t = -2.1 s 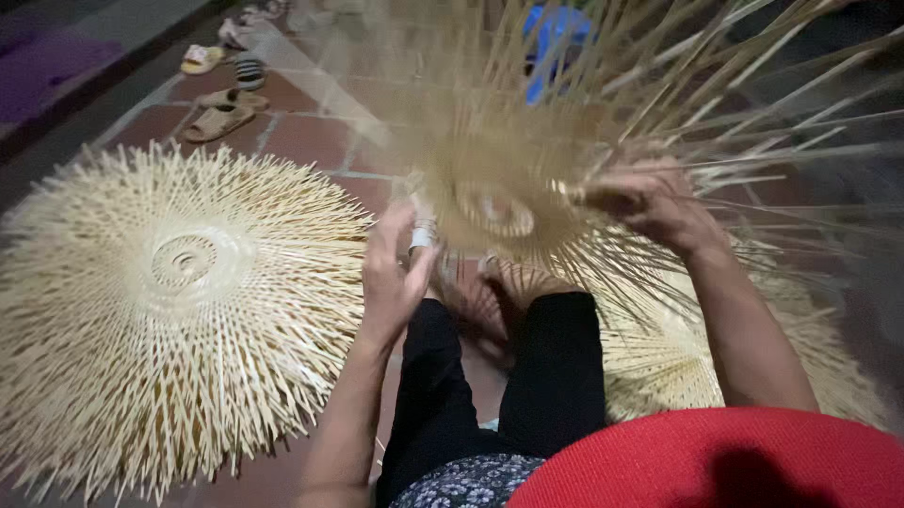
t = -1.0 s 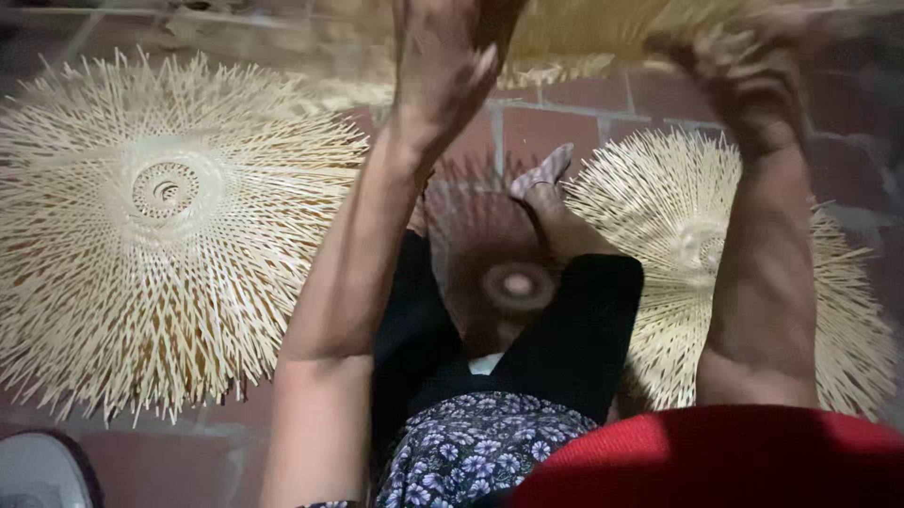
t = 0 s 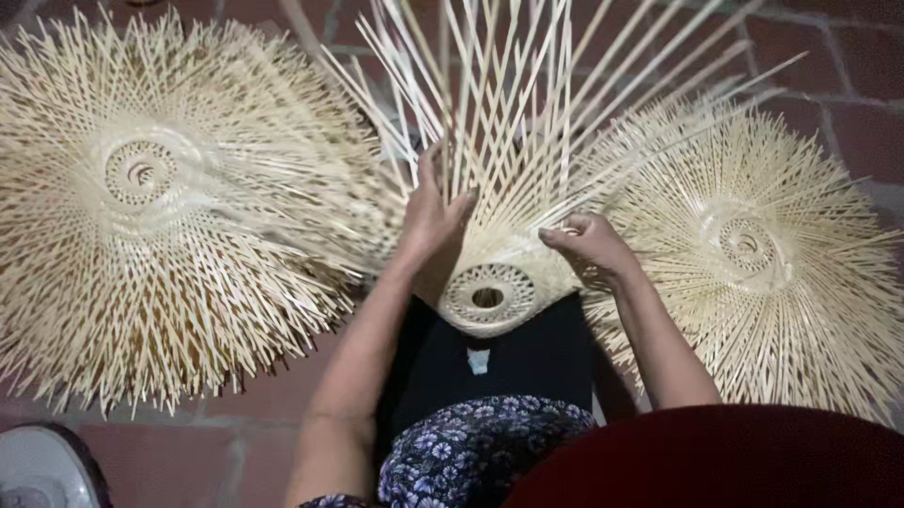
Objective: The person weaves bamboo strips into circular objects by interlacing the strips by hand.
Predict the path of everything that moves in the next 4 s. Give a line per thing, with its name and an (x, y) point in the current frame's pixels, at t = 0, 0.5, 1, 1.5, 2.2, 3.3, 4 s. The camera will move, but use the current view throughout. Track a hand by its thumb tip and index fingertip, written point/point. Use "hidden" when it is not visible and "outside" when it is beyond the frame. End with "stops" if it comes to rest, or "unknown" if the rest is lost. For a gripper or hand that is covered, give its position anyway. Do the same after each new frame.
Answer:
partly woven bamboo disc with long strips: (492, 275) (488, 282) (490, 285) (492, 285) (487, 283) (477, 284) (476, 287)
left hand: (471, 197)/(433, 148) (466, 211)/(403, 159) (479, 228)/(450, 195) (500, 243)/(459, 179) (483, 240)/(473, 226) (457, 228)/(448, 215) (455, 234)/(448, 231)
right hand: (542, 232)/(548, 235) (526, 229)/(532, 218) (508, 216)/(508, 192) (514, 218)/(511, 197) (489, 229)/(494, 223) (470, 219)/(462, 208) (455, 232)/(452, 225)

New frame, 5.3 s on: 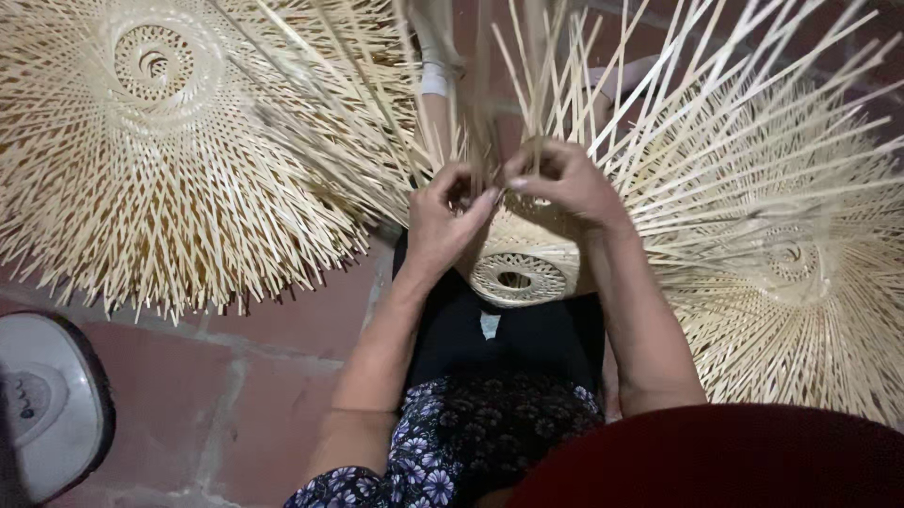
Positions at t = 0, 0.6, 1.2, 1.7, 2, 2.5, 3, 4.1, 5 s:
partly woven bamboo disc with long strips: (517, 254) (515, 254) (510, 258) (508, 262) (509, 259) (514, 256) (519, 256) (529, 261) (539, 265)
left hand: (493, 193)/(482, 175) (494, 180)/(422, 114) (480, 195)/(466, 180) (472, 208)/(462, 197) (482, 182)/(473, 163) (474, 181)/(466, 163) (491, 175)/(489, 161) (522, 177)/(521, 149) (564, 187)/(565, 182)
right hand: (511, 185)/(515, 171) (514, 191)/(521, 180) (504, 186)/(509, 172) (469, 211)/(469, 191) (546, 199)/(524, 194) (509, 169)/(521, 163) (515, 157)/(514, 154) (554, 175)/(561, 169) (556, 178)/(556, 157)

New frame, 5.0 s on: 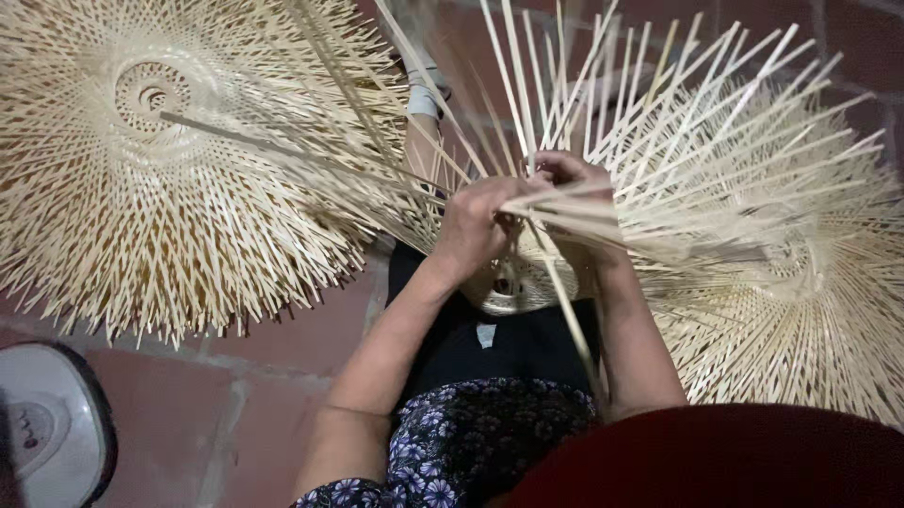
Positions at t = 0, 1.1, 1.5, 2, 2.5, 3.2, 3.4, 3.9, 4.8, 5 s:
partly woven bamboo disc with long strips: (520, 268) (514, 265) (512, 265) (513, 268) (508, 271) (498, 272) (495, 266) (498, 262) (505, 242) (499, 270)
left hand: (538, 192)/(538, 187) (512, 184)/(508, 151) (501, 179)/(491, 159) (501, 194)/(491, 180) (495, 212)/(489, 201) (472, 204)/(468, 200) (466, 198)/(449, 187) (430, 215)/(420, 220) (494, 152)/(473, 161) (491, 211)/(471, 174)
right hand: (531, 185)/(529, 165) (530, 175)/(531, 169) (534, 182)/(537, 173) (486, 186)/(491, 165) (479, 169)/(493, 155) (461, 180)/(469, 172) (478, 181)/(477, 171) (476, 152)/(476, 135) (626, 102)/(618, 87) (576, 158)/(578, 134)

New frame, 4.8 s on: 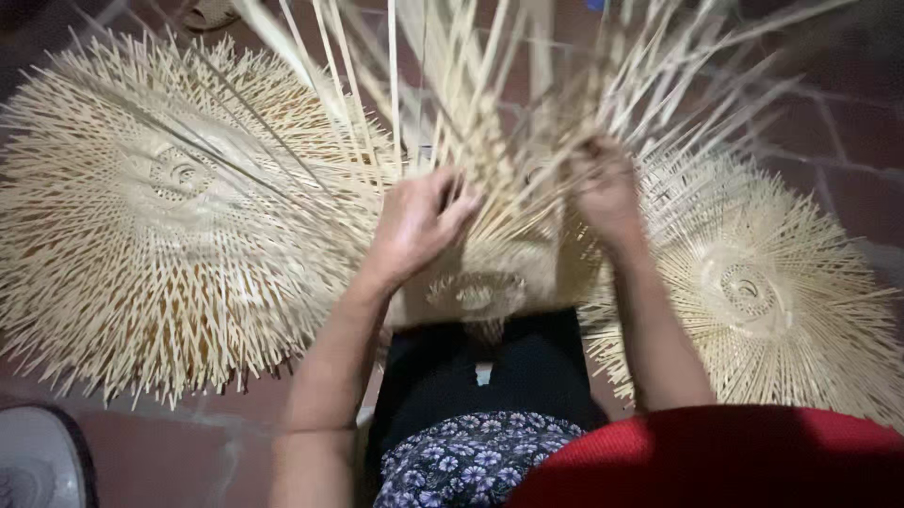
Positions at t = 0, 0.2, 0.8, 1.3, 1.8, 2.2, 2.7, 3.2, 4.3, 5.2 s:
partly woven bamboo disc with long strips: (487, 271) (485, 300) (464, 324) (454, 321) (476, 310) stops
left hand: (474, 197)/(459, 205) (475, 247)/(458, 219) (450, 265)/(437, 252) (453, 284)/(435, 250) (475, 260)/(474, 242) (492, 266)/(483, 261) (483, 261)/(476, 251) (479, 258)/(480, 251) (475, 246)/(467, 240) (467, 251)/(462, 240)
right hand: (572, 162)/(565, 151) (542, 207)/(542, 189) (515, 210)/(515, 202) (482, 212)/(481, 204) (512, 221)/(511, 208) (472, 239)/(475, 226) (508, 239)/(507, 233) (494, 199)/(500, 175) (553, 237)/(532, 229) (518, 226)/(514, 213)

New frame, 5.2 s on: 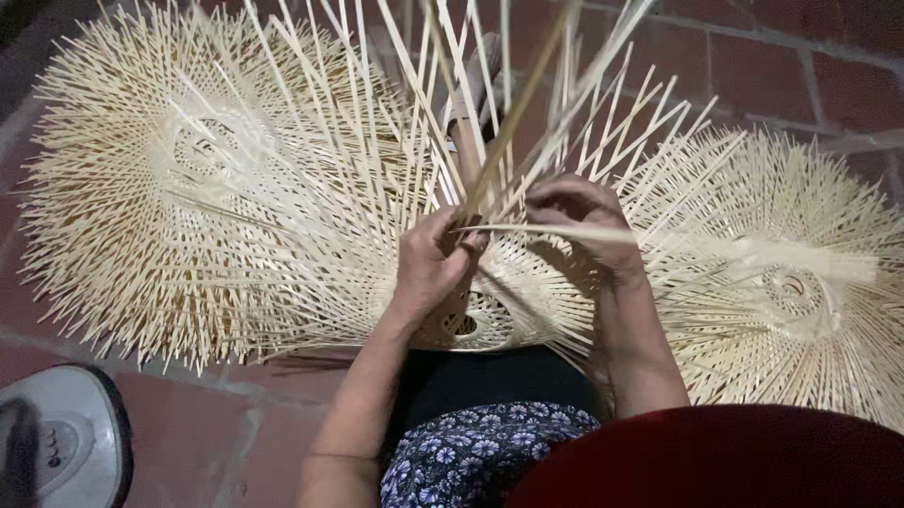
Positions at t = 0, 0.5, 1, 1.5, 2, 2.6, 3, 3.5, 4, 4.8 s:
left hand: (483, 239)/(479, 227) (478, 243)/(474, 233) (488, 254)/(477, 230) (482, 257)/(486, 239) (490, 245)/(490, 242) (495, 249)/(494, 235) (498, 251)/(497, 243) (481, 233)/(467, 228) (455, 225)/(409, 184) (487, 249)/(465, 210)
right hand: (540, 215)/(536, 201) (520, 198)/(520, 194) (517, 201)/(518, 209) (510, 184)/(517, 176) (499, 222)/(503, 217) (507, 192)/(512, 173) (487, 223)/(487, 201) (552, 252)/(543, 241) (510, 191)/(506, 188) (524, 214)/(521, 203)

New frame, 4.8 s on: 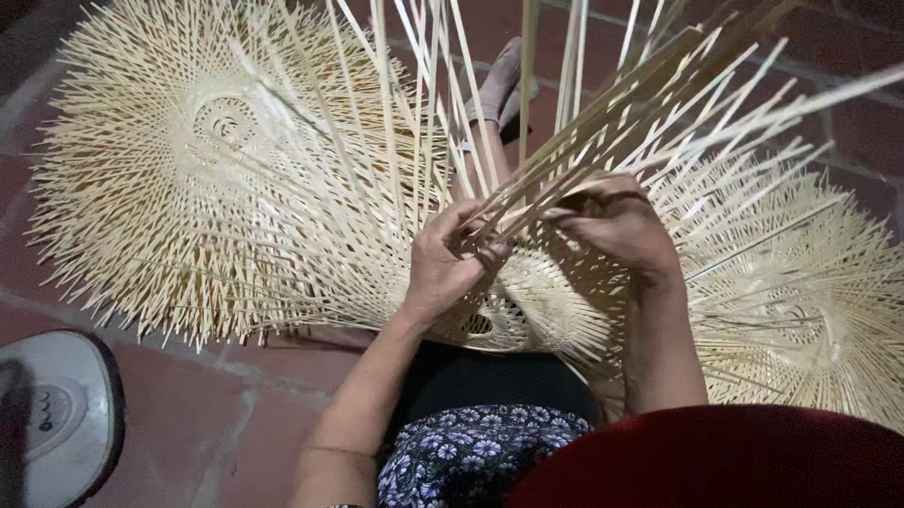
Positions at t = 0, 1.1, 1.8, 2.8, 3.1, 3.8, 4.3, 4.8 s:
left hand: (508, 247)/(490, 207) (507, 244)/(485, 209) (512, 255)/(501, 240) (528, 262)/(520, 245) (505, 246)/(503, 239) (461, 219)/(421, 186) (508, 248)/(461, 188) (495, 243)/(486, 220)
right hand: (548, 216)/(545, 205) (579, 243)/(568, 232) (522, 191)/(525, 194) (495, 216)/(502, 184) (510, 227)/(513, 220) (531, 188)/(527, 185) (538, 186)/(541, 188) (522, 201)/(518, 182)

